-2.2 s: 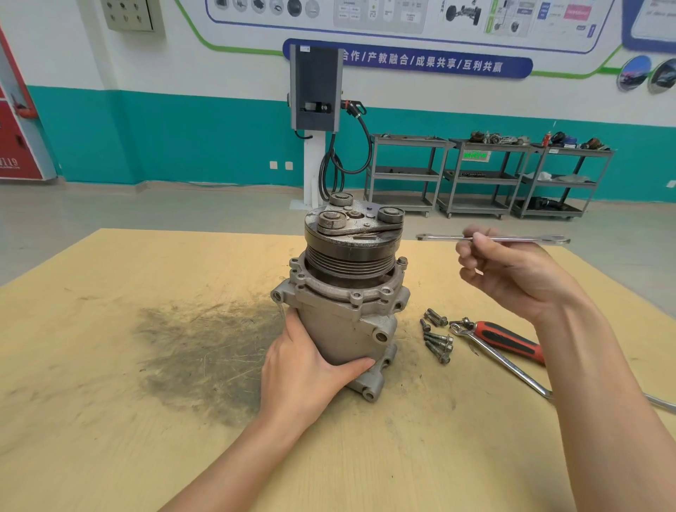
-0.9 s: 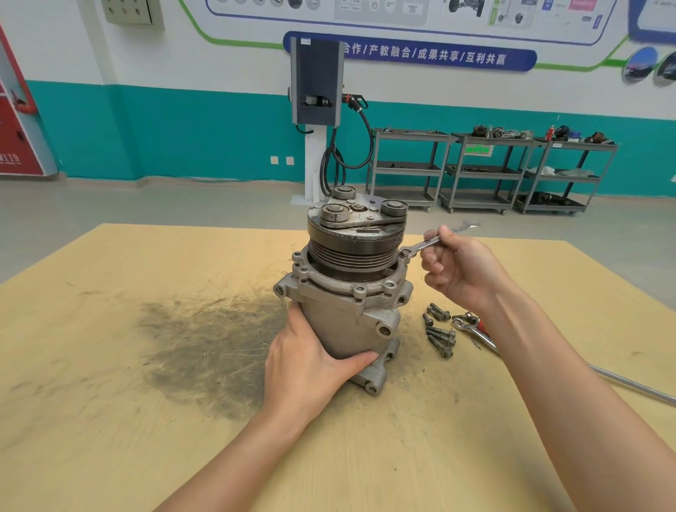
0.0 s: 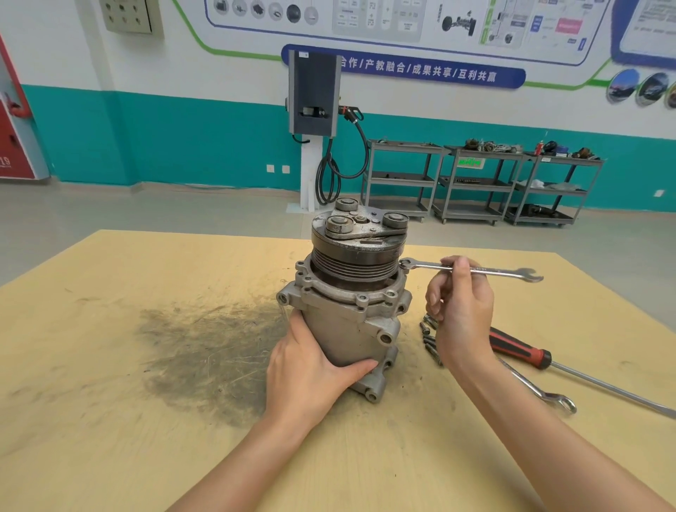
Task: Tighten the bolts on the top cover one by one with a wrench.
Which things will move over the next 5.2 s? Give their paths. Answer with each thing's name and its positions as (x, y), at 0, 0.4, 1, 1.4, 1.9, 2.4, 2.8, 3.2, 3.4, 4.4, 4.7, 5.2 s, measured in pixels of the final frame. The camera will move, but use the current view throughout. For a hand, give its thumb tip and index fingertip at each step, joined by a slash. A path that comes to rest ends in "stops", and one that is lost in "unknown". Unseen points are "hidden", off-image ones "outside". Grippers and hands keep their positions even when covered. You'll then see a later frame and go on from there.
silver open-ended wrench: (472, 270) (473, 290) (466, 273) (475, 282) (477, 279) (526, 257) (451, 295) (432, 311) (435, 312) (464, 269) (451, 267) (452, 272)
right hand: (459, 258)/(441, 263) (457, 277)/(439, 274) (467, 257)/(436, 263) (467, 266)/(441, 269) (465, 262)/(441, 267) (524, 236)/(484, 263) (443, 298)/(444, 319) (415, 323)/(433, 328) (419, 321)/(436, 322) (407, 278)/(409, 274) (397, 274)/(406, 269) (405, 261)/(411, 259)

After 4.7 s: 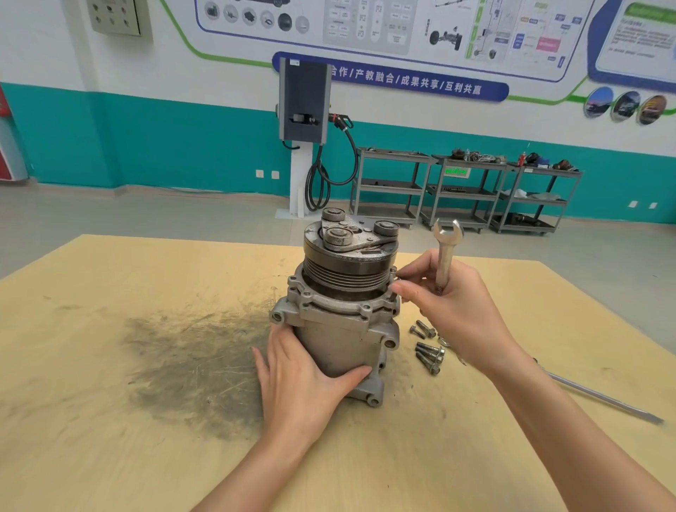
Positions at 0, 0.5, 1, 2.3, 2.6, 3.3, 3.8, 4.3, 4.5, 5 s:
silver open-ended wrench: (443, 277) (443, 282) (414, 335) (455, 292) (447, 293) (448, 307) (443, 305) (436, 301) (443, 306) (441, 306)
left hand: (369, 368)/(294, 320) (371, 366)/(294, 317) (370, 366)/(291, 316) (363, 362)/(279, 319) (362, 362)/(283, 319) (362, 360)/(283, 312) stops
right hand: (389, 284)/(399, 278) (398, 271)/(403, 268) (347, 337)/(401, 278) (403, 272)/(395, 264) (393, 282)/(391, 280) (396, 284)/(391, 278) (395, 287)/(392, 283) (391, 284)/(394, 284) (395, 284)/(389, 279) (393, 285)/(392, 285)

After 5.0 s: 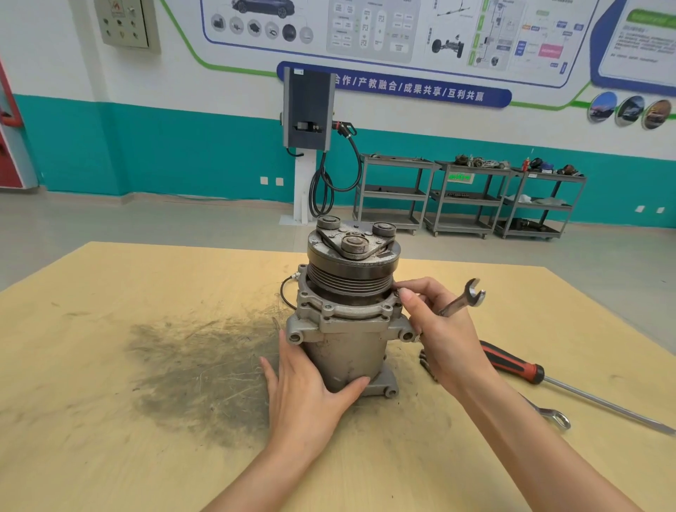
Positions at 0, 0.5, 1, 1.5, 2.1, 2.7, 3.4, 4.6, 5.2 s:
silver open-ended wrench: (446, 312) (444, 309) (441, 307) (448, 312) (445, 312) (493, 262) (458, 267) (479, 310) (463, 293)
right hand: (396, 292)/(395, 291) (395, 293)/(400, 293) (393, 291)/(398, 290) (397, 291)/(395, 289) (395, 293)/(392, 290) (473, 227)/(457, 238) (465, 243)/(441, 263) (460, 288)/(450, 302) (464, 277)/(440, 287)

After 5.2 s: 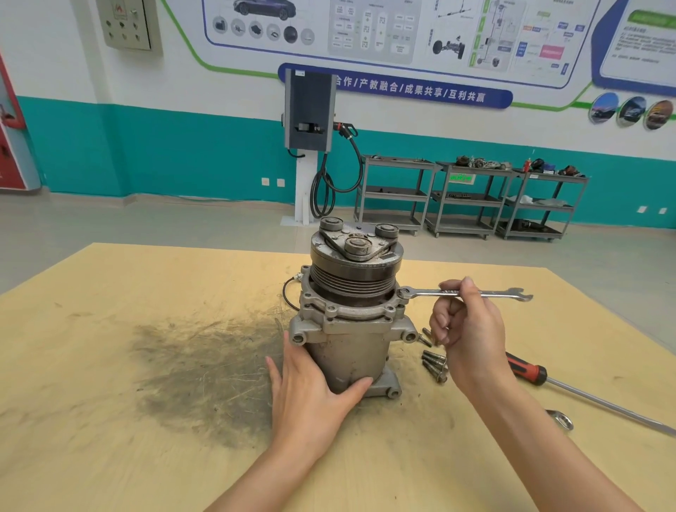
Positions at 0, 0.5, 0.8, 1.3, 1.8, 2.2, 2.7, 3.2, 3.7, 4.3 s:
silver open-ended wrench: (465, 293) (451, 322) (406, 324) (481, 268) (443, 276) (461, 294) (464, 296) (446, 288) (466, 294) (492, 290)
right hand: (466, 278)/(442, 288) (425, 299)/(420, 311) (393, 296)/(401, 312) (482, 249)/(455, 271) (445, 265)/(436, 277) (464, 277)/(441, 291) (465, 281)/(440, 293) (444, 273)/(431, 285) (464, 278)/(441, 290) (476, 267)/(461, 278)

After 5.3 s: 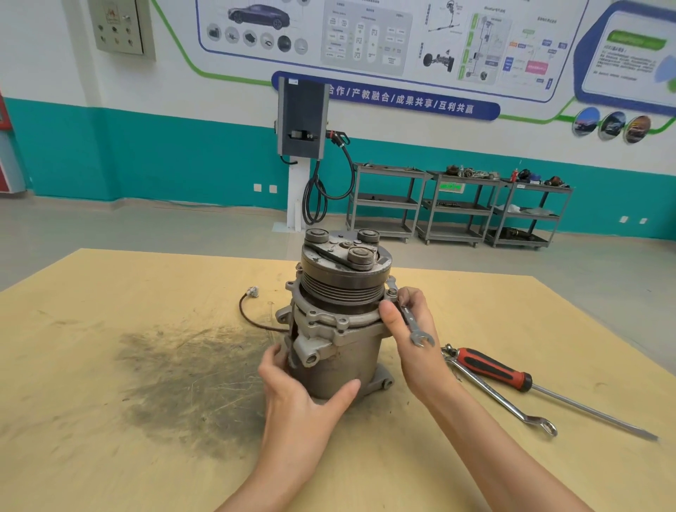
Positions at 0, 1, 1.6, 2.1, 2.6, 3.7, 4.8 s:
silver open-ended wrench: (408, 316) (436, 295) (431, 333) (425, 343) (443, 296) (427, 292) (429, 292)
left hand: (357, 385)/(279, 336) (351, 383)/(268, 310) (354, 386)/(275, 309) stops
right hand: (378, 304)/(391, 307) (426, 278)/(411, 295) (413, 329)/(410, 330) (407, 338)/(407, 333) (402, 273)/(397, 268) (395, 284)/(395, 282) (400, 281)/(391, 276)

